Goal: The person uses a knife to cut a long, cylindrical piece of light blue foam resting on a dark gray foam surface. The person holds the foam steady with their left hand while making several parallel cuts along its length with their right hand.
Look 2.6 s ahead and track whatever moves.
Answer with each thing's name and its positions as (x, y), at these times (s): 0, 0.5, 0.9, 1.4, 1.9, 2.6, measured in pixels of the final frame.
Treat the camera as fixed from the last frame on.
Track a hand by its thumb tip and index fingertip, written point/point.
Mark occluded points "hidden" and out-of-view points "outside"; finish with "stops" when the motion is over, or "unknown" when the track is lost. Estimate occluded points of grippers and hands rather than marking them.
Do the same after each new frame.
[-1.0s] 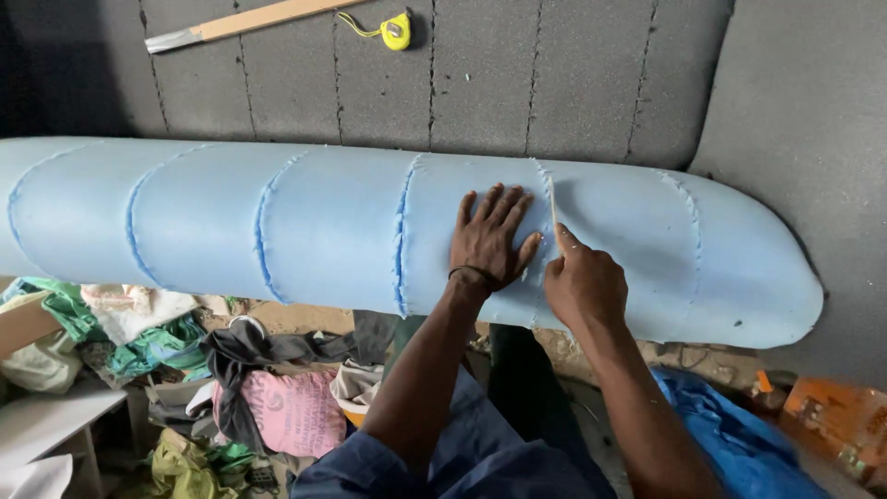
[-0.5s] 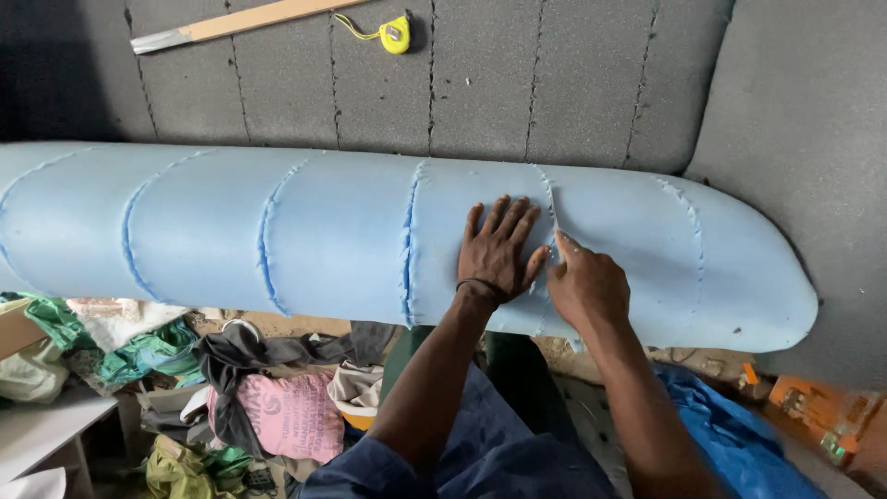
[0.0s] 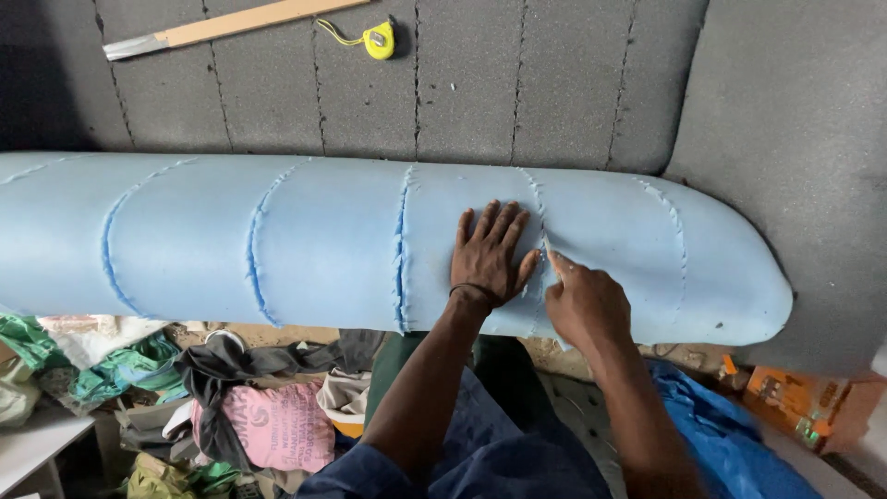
knife with thin metal blade: (549, 251) (553, 278) (545, 279) (548, 305) stops
left hand: (537, 252)/(525, 213) (538, 252)/(526, 212) (536, 253)/(524, 214) (536, 253)/(524, 213) (511, 335)/(494, 263) (509, 323)/(509, 235)
right hand: (561, 284)/(551, 254) (561, 314)/(552, 277) (555, 316)/(546, 279) (554, 345)/(548, 305) stops

